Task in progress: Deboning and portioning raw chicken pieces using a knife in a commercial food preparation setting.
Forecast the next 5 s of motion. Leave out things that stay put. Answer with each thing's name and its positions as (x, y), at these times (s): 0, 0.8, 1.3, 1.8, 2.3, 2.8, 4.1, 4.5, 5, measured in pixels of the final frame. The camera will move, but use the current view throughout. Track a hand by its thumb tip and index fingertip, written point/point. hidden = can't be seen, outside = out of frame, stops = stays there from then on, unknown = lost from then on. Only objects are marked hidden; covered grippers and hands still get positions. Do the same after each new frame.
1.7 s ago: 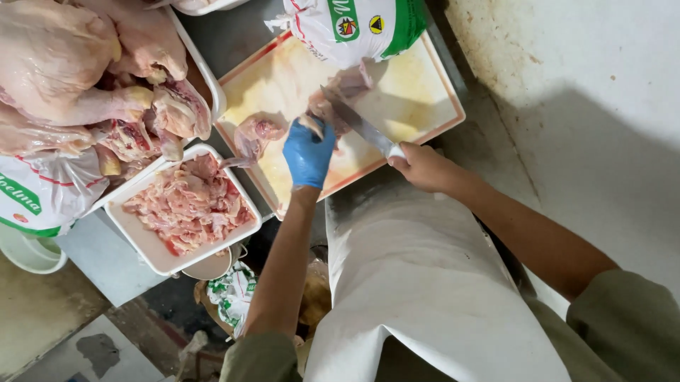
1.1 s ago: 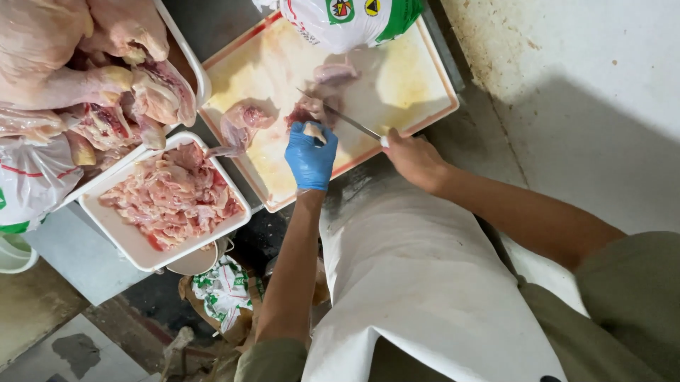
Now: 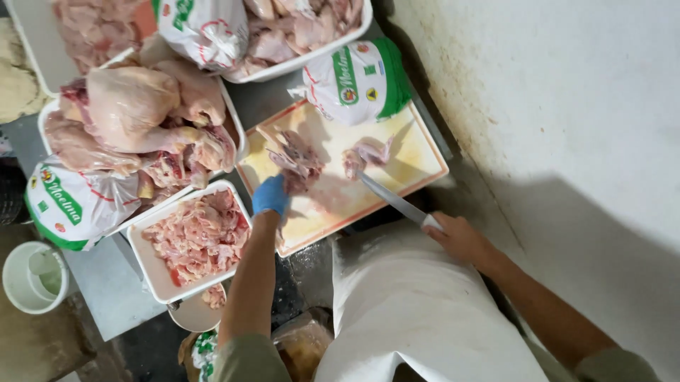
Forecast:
white-handled knife: (406, 208) (431, 162) (413, 174) (385, 179) (373, 183) (339, 161) (370, 214) (344, 178) (353, 196)
bony chicken carcass piece: (296, 155) (296, 155) (296, 155) (309, 155) (321, 158) (324, 165) stops
raw chicken wing: (291, 183) (343, 184) hidden hidden hidden hidden hidden hidden hidden
left hand: (289, 192)/(286, 184) (360, 156)/(347, 154) (263, 93)/(255, 93) (305, 179)/(304, 169) (317, 168)/(304, 155) (327, 166)/(311, 150) (310, 164)/(313, 158) stops
right hand: (424, 228)/(435, 231) (449, 198)/(451, 201) (429, 201)/(430, 201) (410, 209)/(418, 210) (394, 204)/(404, 201) (349, 180)/(363, 188) (393, 225)/(413, 234) (354, 190)/(364, 204) (361, 203)/(376, 220)

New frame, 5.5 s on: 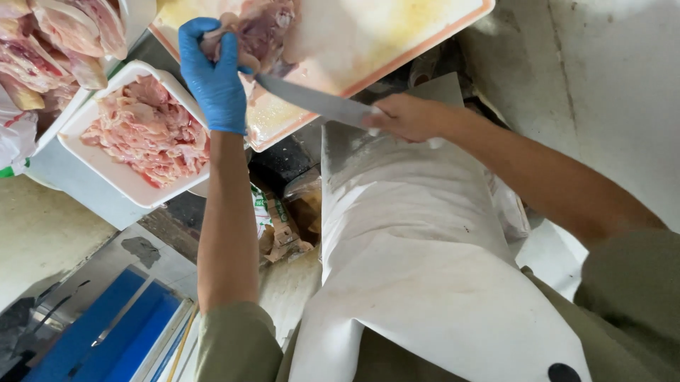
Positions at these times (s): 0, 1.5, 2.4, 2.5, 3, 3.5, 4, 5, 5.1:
white-handled knife: (335, 107) (339, 75) (288, 61) (286, 62) (286, 77) (283, 124) (270, 142) (319, 46) (314, 46)
bony chicken carcass piece: (260, 34) (239, 61) (250, 51) (245, 56) (234, 62) (232, 57) (229, 64) (235, 38) (222, 35)
left hand: (229, 36)/(217, 30) (254, 93)/(243, 87) (255, 64)/(257, 75) (253, 63)/(256, 78) (248, 65)/(247, 86) (242, 86)/(234, 79) (215, 97)/(209, 79) (255, 68)/(243, 64) (228, 63)/(219, 64)
right hand: (362, 124)/(382, 134) (384, 82)/(393, 64) (311, 50)/(349, 16) (308, 55)/(341, 21) (307, 74)/(341, 53) (313, 122)/(336, 105) (305, 143)/(285, 133) (382, 90)/(359, 57) (373, 93)/(353, 60)

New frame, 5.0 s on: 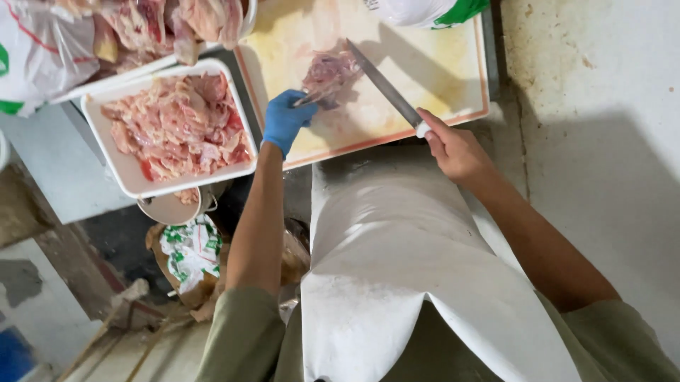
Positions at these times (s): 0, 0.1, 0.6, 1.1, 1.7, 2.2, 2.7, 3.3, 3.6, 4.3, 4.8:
white-handled knife: (393, 97) (391, 95) (424, 94) (396, 116) (402, 120) (400, 121) (395, 120) (377, 112) (363, 104) (375, 132) (361, 111)
bony chicken carcass piece: (331, 73) (328, 67) (313, 68) (326, 65) (338, 70) (338, 68) (338, 63) (335, 65) (336, 68) (348, 79) (351, 77)
left hand: (314, 104)/(304, 99) (298, 92)/(289, 91) (318, 106)/(320, 82) (316, 90)/(310, 57) (324, 95)/(319, 63) (314, 106)/(330, 82) (335, 86)/(329, 83) (329, 93)/(327, 81) (326, 92)/(325, 90) (325, 102)/(330, 100) (326, 107)/(328, 108)
right hand: (430, 138)/(419, 113) (424, 138)/(413, 113) (449, 139)/(442, 113) (432, 147)/(422, 126) (439, 150)/(428, 129) (438, 151)/(428, 131) (427, 153)/(441, 162) (409, 143)/(418, 142) (393, 138)/(407, 143) (408, 157)/(422, 164) (387, 135)/(404, 146)

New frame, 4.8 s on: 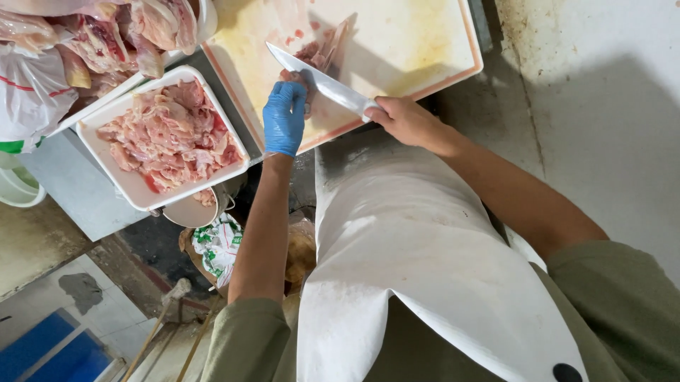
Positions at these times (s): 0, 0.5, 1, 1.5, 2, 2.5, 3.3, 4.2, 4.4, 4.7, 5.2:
white-handled knife: (338, 92) (375, 128) (328, 97) (335, 113) (344, 132) (320, 155) (417, 96) (373, 129) (351, 126) (369, 121) (348, 121)
bony chicken carcass piece: (312, 59) (310, 70) (316, 72) (313, 76) (317, 84) (317, 84) (317, 84) (295, 93) (287, 90) (294, 95) (294, 97)
small chicken meat scrap: hidden hidden hidden hidden (275, 107) (162, 110) hidden hidden hidden hidden hidden
left hand: (302, 94)/(303, 95) (304, 92)/(286, 92) (301, 101)/(297, 96) (306, 101)/(302, 100) (285, 106)/(282, 99) (177, 105)/(173, 107) (292, 93)/(284, 80) (272, 93)/(280, 107) (265, 96)/(272, 111) (278, 104)/(287, 117) (278, 102)/(288, 114)
right hand: (369, 113)/(389, 122) (407, 144)/(431, 150) (357, 120)/(375, 127) (364, 131)/(388, 136) (378, 140)/(391, 158) (349, 149)/(367, 160) (440, 141)/(452, 137) (398, 152)/(402, 167) (365, 144)/(372, 150) (385, 141)/(393, 148) (366, 143)/(375, 145)

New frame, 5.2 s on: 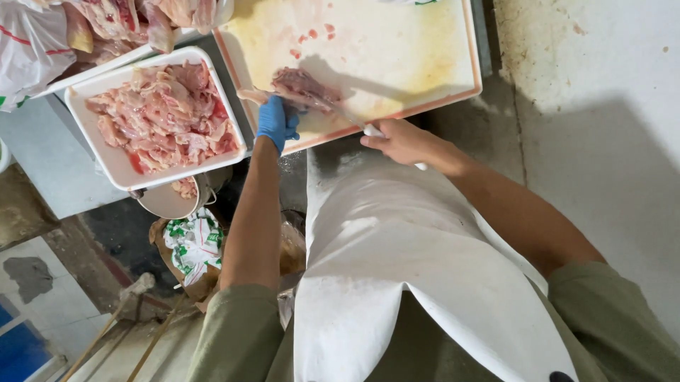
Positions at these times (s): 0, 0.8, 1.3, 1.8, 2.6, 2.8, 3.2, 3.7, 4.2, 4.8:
white-handled knife: (353, 119) (340, 118) (363, 125) (361, 110) (345, 100) (327, 70) (351, 88) (403, 51) (341, 72) (330, 68)
bony chicken carcass piece: (301, 89) (288, 83) (298, 89) (318, 74) (306, 63) (283, 34) (290, 37) (284, 50) (294, 53) (297, 56)
left hand: (282, 94)/(290, 107) (271, 80)/(281, 102) (282, 89)/(287, 108) (296, 78)/(303, 90) (279, 66)/(285, 69) (267, 56)/(269, 67) (264, 51)/(268, 65) (265, 56)/(268, 71) (291, 95)/(280, 51) (291, 100)/(281, 56)
right hand: (368, 142)/(377, 146) (357, 140)/(369, 145) (383, 145)/(388, 151) (366, 126)/(371, 139) (347, 109)/(363, 124) (345, 95)/(352, 123) (366, 119)/(384, 131) (415, 100)/(411, 123) (378, 103)/(391, 102) (352, 90)/(382, 99)

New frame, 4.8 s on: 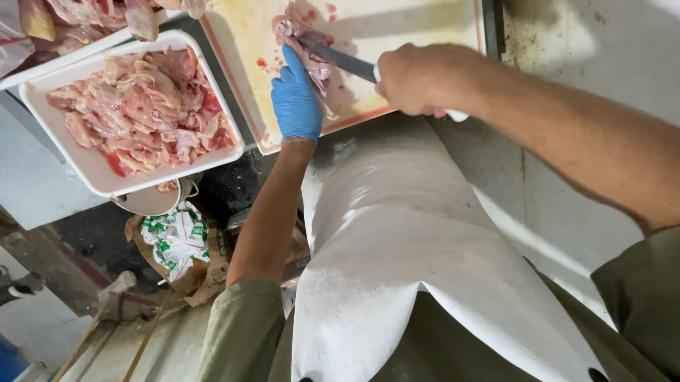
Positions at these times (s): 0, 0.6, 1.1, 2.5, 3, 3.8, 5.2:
white-handled knife: (356, 67) (355, 76) (370, 64) (311, 52) (311, 62) (328, 81) (391, 77)
bony chicken carcass piece: (305, 48) (288, 33) (276, 45) (303, 33) (302, 36) (297, 65) (294, 57)
small bony chicken chunk: hidden hidden hidden hidden hidden (278, 71) (189, 215)
left hand: (294, 94)/(283, 47) (275, 76)/(263, 31) (258, 59)/(278, 73) (310, 60)/(274, 41) (284, 66)/(270, 46) (268, 83)/(278, 73) (199, 221)/(181, 218)
right hand: (380, 92)/(410, 100) (379, 104)/(395, 106) (411, 100)/(434, 100) (352, 91)/(357, 87) (361, 92)/(352, 76) (370, 102)/(359, 86) (417, 115)/(430, 110)

